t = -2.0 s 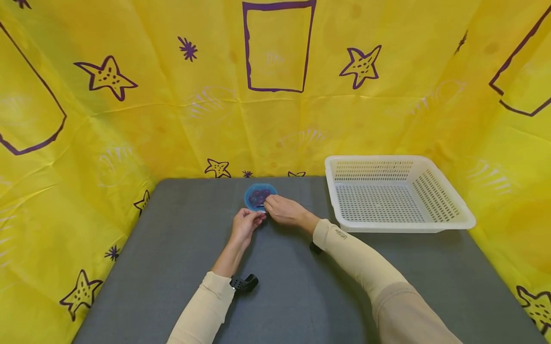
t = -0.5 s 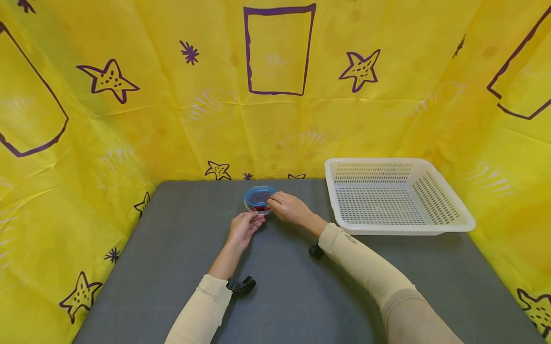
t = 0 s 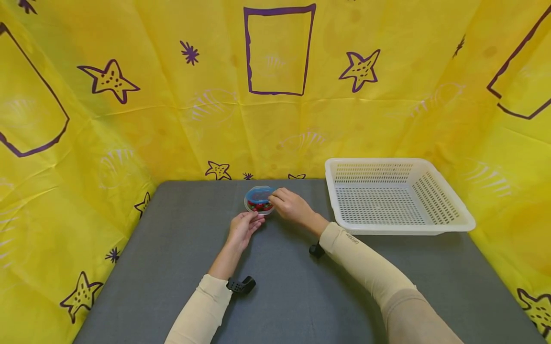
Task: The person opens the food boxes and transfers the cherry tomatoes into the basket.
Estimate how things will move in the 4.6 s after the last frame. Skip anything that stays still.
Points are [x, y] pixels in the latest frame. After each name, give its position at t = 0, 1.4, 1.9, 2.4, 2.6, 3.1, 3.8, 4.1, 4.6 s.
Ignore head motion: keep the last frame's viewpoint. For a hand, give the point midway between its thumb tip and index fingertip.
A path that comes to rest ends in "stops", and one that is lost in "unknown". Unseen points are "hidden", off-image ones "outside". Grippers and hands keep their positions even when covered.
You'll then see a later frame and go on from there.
blue plastic lid: [262, 196] [273, 204] [282, 219] [294, 239] [299, 250] [298, 259] [295, 265] stops
right hand: [266, 202] [281, 202] [289, 210] [298, 223] [300, 231] [300, 240] [298, 245] [297, 243] [293, 229]

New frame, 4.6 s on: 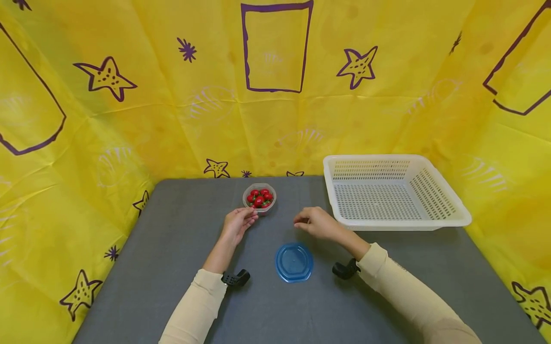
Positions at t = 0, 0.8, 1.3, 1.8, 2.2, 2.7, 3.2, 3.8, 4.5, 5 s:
larger red cherry tomato: hidden hidden hidden hidden hidden hidden [256, 198] [260, 194] [282, 170] [315, 155]
right hand: [292, 226] [272, 201] [262, 199] [256, 203] [253, 203] [252, 202] [249, 201] [251, 197] [275, 173] [309, 158]

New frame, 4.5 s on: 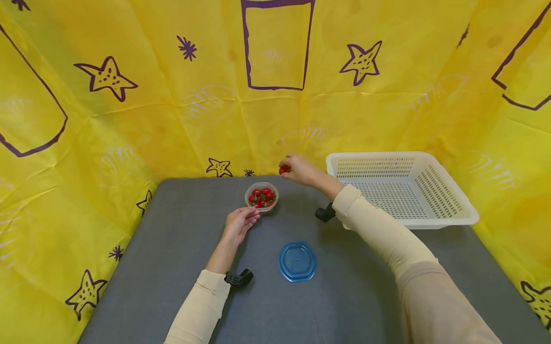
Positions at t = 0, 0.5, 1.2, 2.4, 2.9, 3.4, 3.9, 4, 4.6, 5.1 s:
larger red cherry tomato: [284, 169] [318, 153] [343, 163] [350, 184] stops
right hand: [277, 172] [312, 156] [340, 166] [350, 182] [336, 165] [314, 160] [291, 167] [286, 170] [263, 187] [263, 196]

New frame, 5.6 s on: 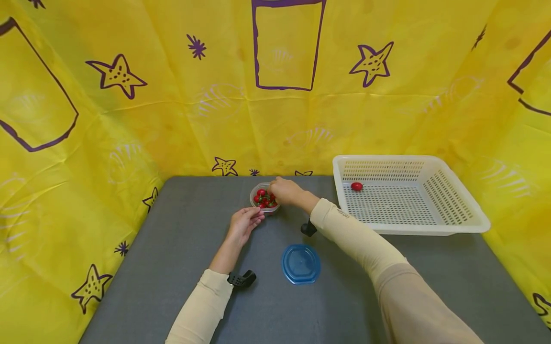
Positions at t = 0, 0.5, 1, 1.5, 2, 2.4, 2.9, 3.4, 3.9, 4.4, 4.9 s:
smaller red cherry tomato: hidden hidden [274, 189] [286, 175] [300, 168] [314, 160] [336, 156] [356, 159] [369, 167] [375, 184] [375, 188]
right hand: [270, 197] [269, 197] [270, 193] [281, 180] [296, 170] [309, 163] [332, 159] [353, 162] [368, 171] [375, 184] [373, 188]

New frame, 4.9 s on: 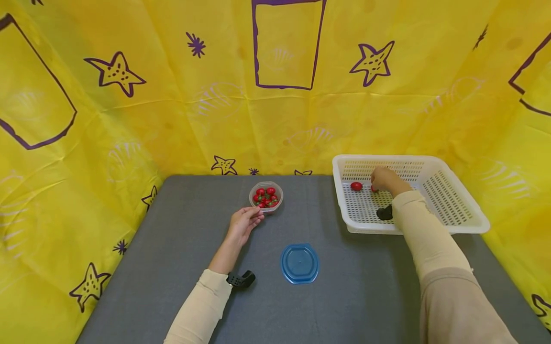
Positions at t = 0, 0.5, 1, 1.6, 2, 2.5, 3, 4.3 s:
right hand: [373, 188] [369, 183] [351, 166] [322, 162] [301, 166] [281, 174] [261, 187] [250, 203]

